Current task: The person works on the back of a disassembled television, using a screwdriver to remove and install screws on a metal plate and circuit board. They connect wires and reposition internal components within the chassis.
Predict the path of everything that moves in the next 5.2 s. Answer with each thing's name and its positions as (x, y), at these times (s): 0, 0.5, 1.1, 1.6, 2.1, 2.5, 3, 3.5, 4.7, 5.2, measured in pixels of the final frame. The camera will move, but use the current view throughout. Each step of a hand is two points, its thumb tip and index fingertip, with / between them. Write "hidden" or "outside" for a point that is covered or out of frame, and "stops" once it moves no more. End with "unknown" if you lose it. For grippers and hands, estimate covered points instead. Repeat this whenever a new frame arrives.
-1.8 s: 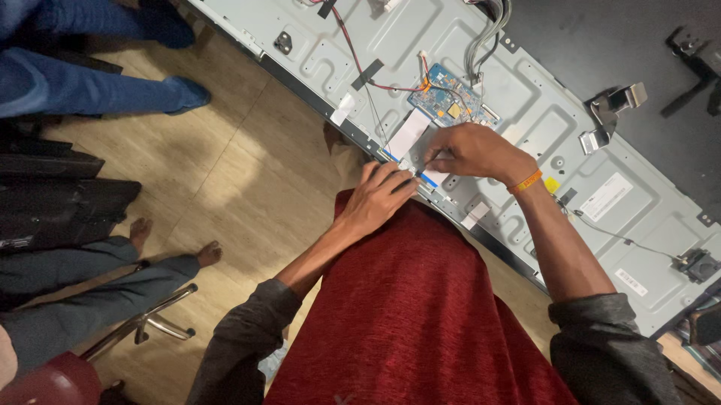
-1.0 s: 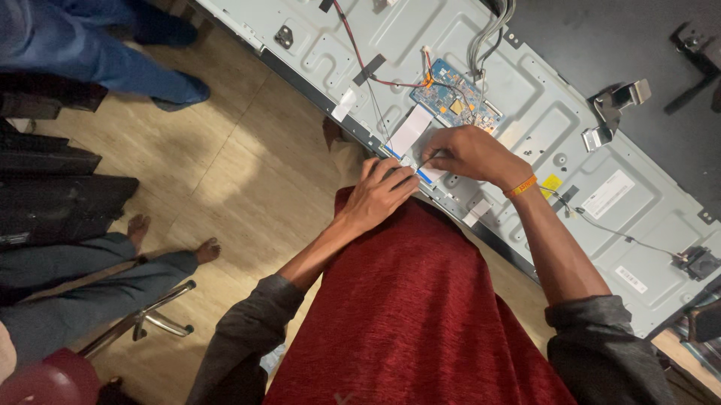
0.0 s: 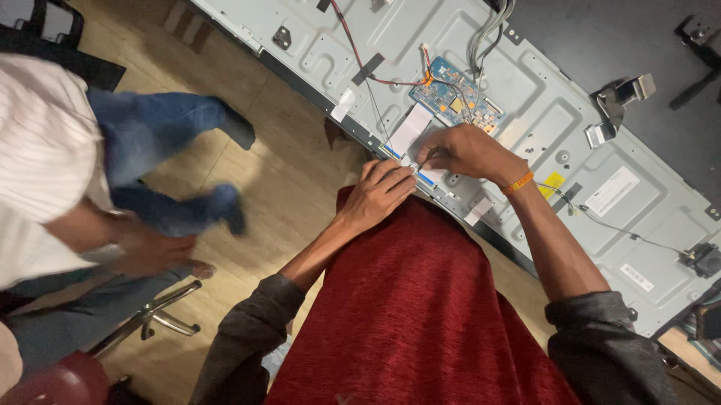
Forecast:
left hand: (410, 192)/(412, 180) (408, 192)/(413, 181) (409, 195)/(413, 183) (406, 195)/(411, 183) (396, 192)/(417, 181) (400, 199)/(413, 183) (404, 155)/(405, 137) (401, 154)/(401, 143) (400, 151)/(400, 142) (403, 149)/(405, 138)
right hand: (429, 167)/(422, 157) (425, 169)/(423, 159) (447, 182)/(443, 172) (440, 195)/(431, 183) (438, 193)/(431, 182) (450, 197)/(450, 189) (486, 187)/(487, 181) (509, 159)/(518, 156) (483, 123)/(486, 117) (498, 119)/(498, 114)

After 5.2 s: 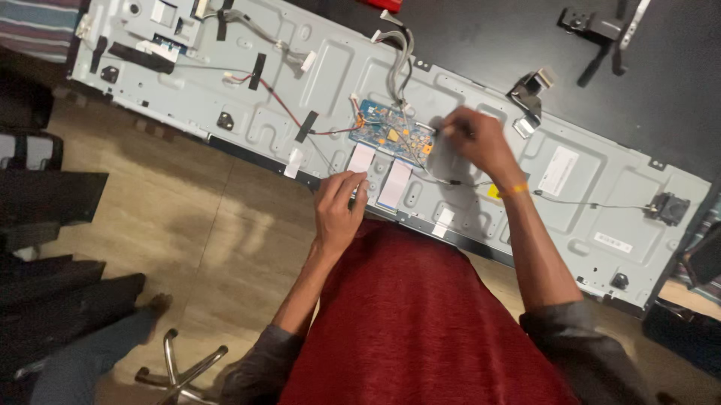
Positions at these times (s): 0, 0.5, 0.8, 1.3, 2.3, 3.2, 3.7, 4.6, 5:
gray metal cover plate: hidden hidden hidden hidden hidden hidden outside outside (214, 51)
left hand: (364, 185)/(363, 174) (362, 177)/(362, 169) (354, 154)/(349, 139) (358, 155)/(353, 140) (350, 161)/(346, 149) (360, 150)/(353, 135) (221, 90)/(200, 75) (40, 11)/(48, 3) (215, 64)/(224, 45)
right hand: (449, 131)/(448, 126) (516, 163)/(525, 157) (498, 145)/(501, 143) (367, 110)/(362, 102) (365, 112)/(364, 105) (413, 131)/(416, 125) (384, 152)/(388, 143) (218, 104)/(221, 96) (410, 99)/(355, 84)

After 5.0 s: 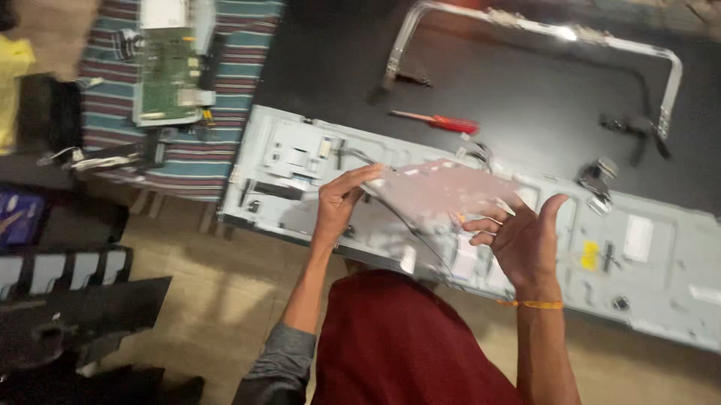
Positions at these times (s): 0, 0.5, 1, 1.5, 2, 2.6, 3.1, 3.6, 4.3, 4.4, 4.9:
gray metal cover plate: (442, 194) (590, 242) (671, 322) (533, 320) (529, 275) (513, 280) (529, 272) stops
red and black wire with white connectors: (412, 235) (412, 235) (407, 228) (418, 238) (427, 241) (421, 243) stops
left hand: (364, 190)/(373, 176) (484, 241)/(479, 219) (467, 239)/(460, 217) (491, 230)/(487, 223) (497, 246)/(494, 240) (489, 263)/(483, 256) (484, 274)/(472, 250) (475, 286)/(469, 261) (471, 275)/(458, 253) (472, 272)/(460, 249) (472, 266)/(459, 249)
right hand: (551, 203)/(488, 194) (579, 282)/(581, 257) (684, 352)/(673, 336) (548, 325)/(531, 311) (518, 290)/(514, 274) (502, 290)/(493, 273) (523, 280)/(528, 264) (523, 282)/(536, 267) stops

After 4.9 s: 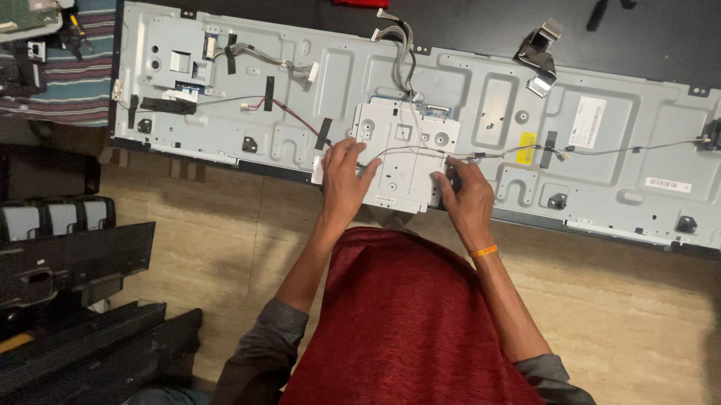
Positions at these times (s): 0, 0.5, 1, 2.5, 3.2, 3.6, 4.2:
left hand: (377, 164)/(362, 146) (382, 161)/(368, 144) (387, 173)/(374, 138) (276, 192)/(253, 183) (384, 194)/(384, 171) (397, 187)/(391, 170) (405, 181)/(412, 144)
right hand: (437, 175)/(450, 160) (438, 169)/(450, 151) (431, 172)/(450, 148) (435, 169)/(449, 144) (418, 180)/(441, 145) (420, 181)/(438, 145) (506, 124)/(511, 116)

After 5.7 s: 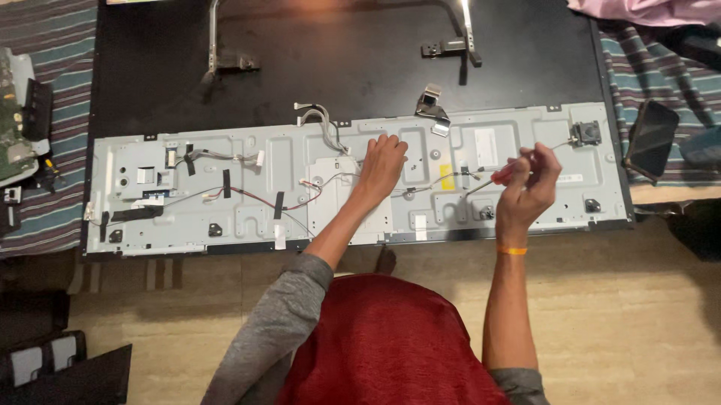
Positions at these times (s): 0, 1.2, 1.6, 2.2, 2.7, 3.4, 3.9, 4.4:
red-handled screwdriver: (506, 174) (499, 194) (503, 193) (507, 198) (496, 196) (506, 202) (475, 190) (439, 183)
left hand: (405, 159)/(404, 154) (401, 163)/(406, 160) (403, 160)/(404, 156) (407, 157)/(409, 152) (414, 172)/(416, 167) (410, 157)/(405, 154) (379, 174)/(386, 180) (366, 183)/(375, 188)
right hand: (523, 156)/(537, 141) (479, 189)/(489, 176) (481, 188)/(495, 174) (484, 189)/(496, 177) (482, 191)/(486, 186) (483, 197)/(502, 183) (443, 185)/(468, 172) (401, 182)/(421, 169)

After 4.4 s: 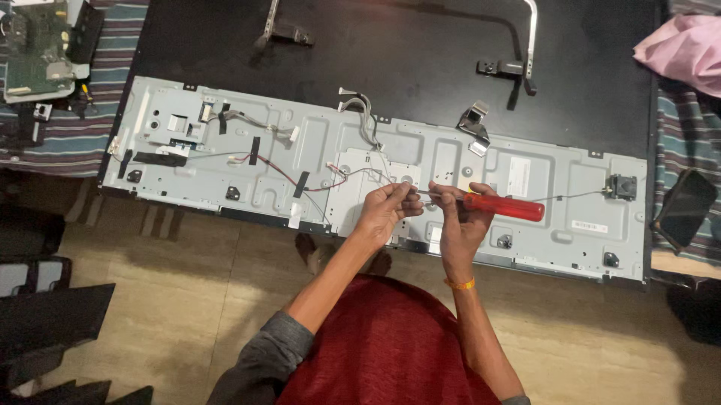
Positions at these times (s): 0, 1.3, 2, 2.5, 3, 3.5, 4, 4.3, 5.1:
red-handled screwdriver: (484, 202) (456, 162) (432, 158) (428, 157) (424, 156) (427, 151) (422, 157) (421, 155) (431, 145)
left hand: (405, 186)/(412, 192) (400, 218)/(400, 194) (400, 220)/(399, 196) (397, 218)/(397, 193) stops
right hand: (446, 193)/(468, 185) (426, 169)/(424, 167) (409, 168)/(413, 163) (408, 168)/(409, 160) (406, 168)/(408, 160) (404, 164)/(411, 162) (405, 171)/(406, 161) (405, 169)/(410, 164) (411, 162)/(414, 159)

